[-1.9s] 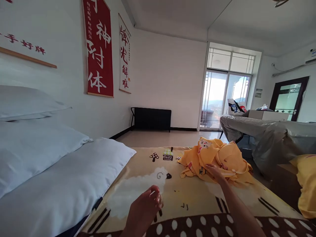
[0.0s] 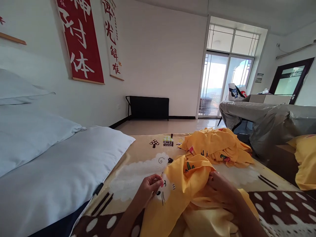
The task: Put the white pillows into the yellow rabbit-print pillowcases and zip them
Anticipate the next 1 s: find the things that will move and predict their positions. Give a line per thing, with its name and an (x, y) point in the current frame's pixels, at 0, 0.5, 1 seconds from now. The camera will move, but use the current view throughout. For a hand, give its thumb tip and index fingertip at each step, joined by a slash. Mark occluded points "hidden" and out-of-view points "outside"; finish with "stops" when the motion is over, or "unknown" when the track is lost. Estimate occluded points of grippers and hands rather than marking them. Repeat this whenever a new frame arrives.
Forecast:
yellow rabbit-print pillowcase: (193, 194) (199, 190) (199, 194)
left hand: (165, 180)/(161, 185) (176, 195)/(177, 199) (177, 206)/(180, 210)
right hand: (206, 180)/(206, 180) (214, 161)/(211, 155) (182, 217)/(174, 201)

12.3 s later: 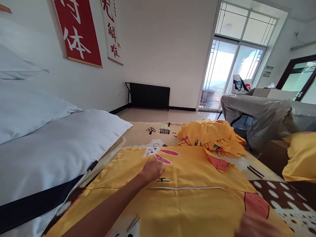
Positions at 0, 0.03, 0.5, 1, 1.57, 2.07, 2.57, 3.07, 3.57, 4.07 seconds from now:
yellow rabbit-print pillowcase: (173, 194) (173, 194) (174, 181) (174, 181) (170, 183) (169, 184) (169, 176) (165, 192) (163, 196) (163, 200)
left hand: (164, 169)/(163, 165) (168, 169)/(167, 164) (206, 147)/(206, 146) unknown

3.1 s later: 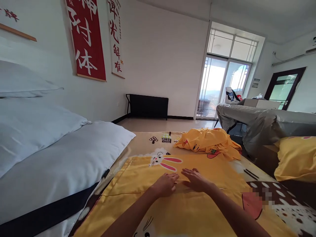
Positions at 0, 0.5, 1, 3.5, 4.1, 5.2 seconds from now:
yellow rabbit-print pillowcase: (173, 196) (171, 200) (172, 204) (179, 207) (176, 201) (175, 196)
left hand: (173, 187)/(179, 179) (165, 195)/(170, 189) (152, 189)/(149, 193) (158, 229)/(166, 217) (133, 176)/(135, 172) (142, 164)/(138, 159)
right hand: (185, 184)/(181, 174) (184, 192)/(179, 191) (197, 197)/(193, 190) (219, 197)/(212, 185) (221, 172)/(219, 171) (217, 160)/(219, 156)

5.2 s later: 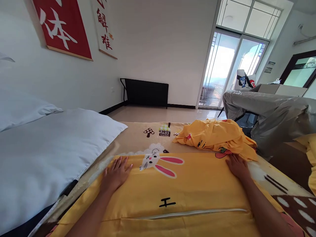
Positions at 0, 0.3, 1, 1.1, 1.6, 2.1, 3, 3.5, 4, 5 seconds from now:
yellow rabbit-print pillowcase: (173, 205) (171, 206) (172, 210) (172, 205) (179, 199) (174, 234) outside outside (180, 225) (187, 219)
left hand: (130, 165)/(126, 157) (131, 163)/(128, 154) (135, 169)/(134, 161) (134, 169)/(133, 161) (162, 210)/(166, 191) (141, 223)/(151, 200) outside/(193, 236) unknown
right hand: (228, 160)/(229, 154) (222, 165)/(221, 160) (217, 181)/(218, 172) (239, 188)/(238, 178) (248, 188)/(241, 180) (198, 225)/(191, 202) outside outside (186, 228)/(181, 228) outside

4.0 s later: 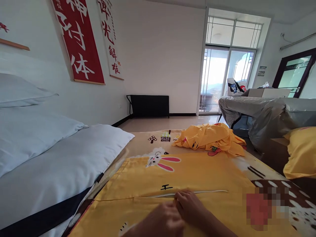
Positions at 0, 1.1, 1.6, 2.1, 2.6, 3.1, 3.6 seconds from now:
yellow rabbit-print pillowcase: (173, 197) (179, 196) (183, 194) (172, 199) (176, 199) (176, 207) outside
white pillow with navy stripe: (64, 171) (64, 171) (64, 171) (57, 177) (60, 168) (42, 131) (205, 142)
right hand: (179, 202)/(175, 204) (180, 208)/(181, 210) (172, 228)/(174, 234) (177, 208)/(178, 217) (179, 208)/(177, 214) (179, 208)/(177, 214) (192, 150)/(187, 138)

